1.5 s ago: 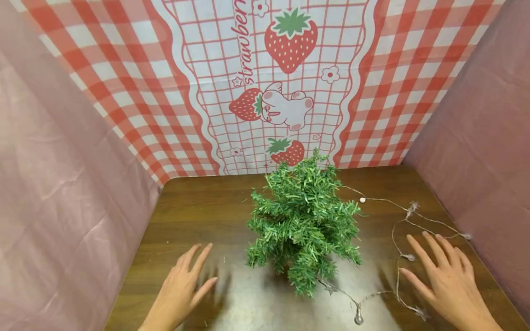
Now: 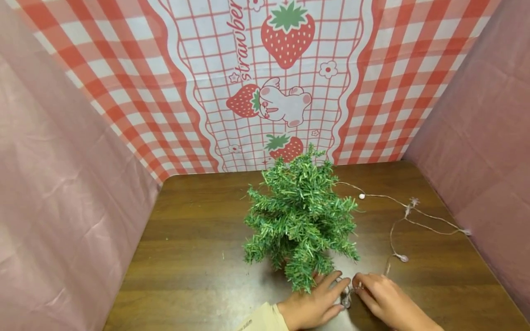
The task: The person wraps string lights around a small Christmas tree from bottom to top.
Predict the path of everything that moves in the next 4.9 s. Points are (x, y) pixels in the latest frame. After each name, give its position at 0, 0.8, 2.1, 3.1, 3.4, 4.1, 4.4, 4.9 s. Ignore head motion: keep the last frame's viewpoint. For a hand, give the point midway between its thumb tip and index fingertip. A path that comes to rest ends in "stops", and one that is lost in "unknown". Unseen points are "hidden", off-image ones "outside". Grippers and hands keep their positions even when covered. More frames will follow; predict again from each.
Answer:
string lights with clear ornaments: (397, 230) (368, 272) (382, 211) (381, 177) (377, 173) (357, 160) (362, 191) (366, 195)
left hand: (351, 292) (359, 297) (354, 280) (249, 248) (205, 174) (246, 121) (268, 109) (323, 103)
right hand: (357, 287) (379, 269) (407, 203) (399, 170) (394, 163) (371, 134) (357, 129) (335, 119)

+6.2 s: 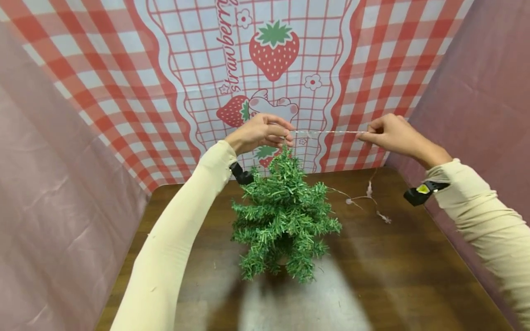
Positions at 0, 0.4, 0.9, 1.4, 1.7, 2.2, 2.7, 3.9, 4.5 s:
string lights with clear ornaments: (327, 131) (323, 138) (317, 143) (314, 140) (311, 143) (321, 117) (283, 126) (289, 105) (281, 103)
small green Christmas tree: (284, 217) (281, 214) (281, 214) (281, 214) (281, 214) (281, 214) (281, 214) (281, 214) (282, 198)
left hand: (294, 131) (283, 137) (260, 138) (238, 145) (240, 158) (234, 146) (228, 152) (246, 143) (223, 167)
right hand: (366, 142) (361, 141) (370, 150) (377, 141) (371, 133) (372, 104) (350, 93) (345, 55) (308, 82)

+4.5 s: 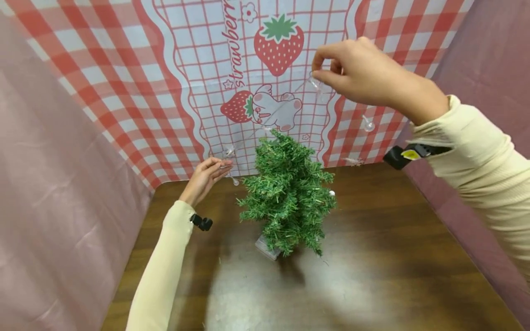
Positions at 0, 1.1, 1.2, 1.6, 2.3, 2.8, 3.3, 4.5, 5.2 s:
string lights with clear ornaments: (287, 97) (288, 97) (287, 97) (289, 93) (241, 171) (256, 191) (277, 208) (342, 217) (356, 220)
left hand: (228, 163) (220, 195) (221, 190) (227, 174) (217, 201) (213, 215) (219, 226) (251, 236) (270, 245)
right hand: (317, 76) (307, 80) (308, 77) (295, 74) (280, 122) (314, 147) (360, 170) (441, 188) (451, 189)

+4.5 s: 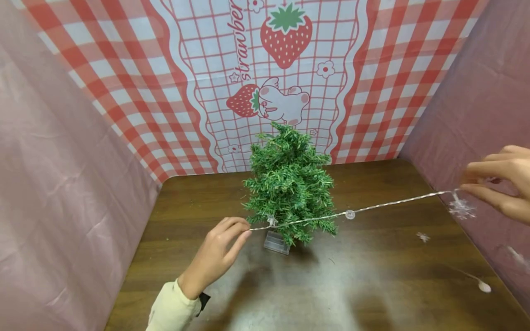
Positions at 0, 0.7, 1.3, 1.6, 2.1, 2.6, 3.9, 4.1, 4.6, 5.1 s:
string lights with clear ornaments: (349, 214) (364, 218) (379, 204) (384, 193) (399, 177) (381, 175) (378, 184) (363, 178) (339, 135) (311, 112)
left hand: (256, 232) (275, 241) (289, 237) (285, 232) (271, 221) (243, 173) (256, 145) (257, 121) (295, 95) (312, 101)
right hand: (456, 185) (467, 187) (459, 171) (465, 159) (476, 134) (441, 125) (359, 112) (348, 107) (320, 104) (315, 105)

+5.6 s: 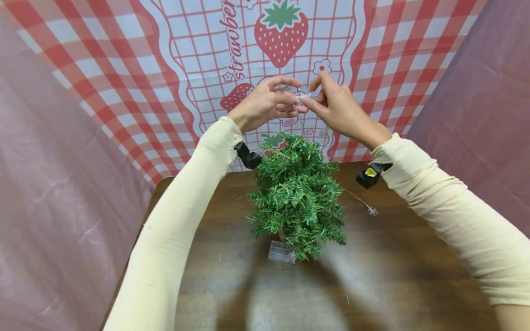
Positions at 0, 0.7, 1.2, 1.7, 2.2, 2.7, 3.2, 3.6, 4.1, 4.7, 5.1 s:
string lights with clear ornaments: (302, 98) (313, 112) (333, 111) (368, 105) (386, 121) (363, 135) (351, 150) (352, 145) (349, 149) (341, 153) (338, 155)
small green Christmas tree: (296, 197) (296, 197) (296, 197) (296, 197) (296, 197) (296, 197) (296, 197) (296, 197) (296, 197) (287, 195) (280, 198)
left hand: (303, 94) (292, 116) (301, 105) (327, 113) (333, 112) (303, 120) (282, 138) (271, 139) (259, 150) (242, 173) (232, 189)
right hand: (312, 98) (352, 119) (393, 134) (434, 124) (483, 96) (437, 156) (423, 168) (437, 158) (442, 156) (417, 160) (399, 160)

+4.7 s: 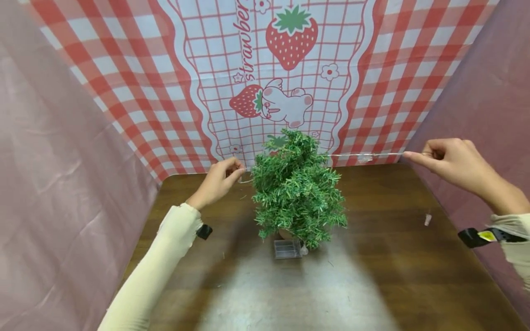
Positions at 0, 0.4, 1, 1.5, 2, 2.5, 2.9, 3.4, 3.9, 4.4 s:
string lights with clear ornaments: (348, 154) (345, 156) (312, 151) (296, 149) (283, 131) (264, 125) (225, 154) (227, 162) (244, 178) (279, 197)
small green Christmas tree: (297, 190) (290, 194) (280, 190) (271, 191) stops
left hand: (249, 171) (240, 186) (226, 199) (209, 214) (194, 195) (188, 194) (181, 197) (175, 204) (179, 215) (195, 230)
right hand: (422, 162) (404, 163) (375, 157) (352, 148) (337, 106) (314, 90) (298, 83) (330, 86) (377, 119) (419, 155)

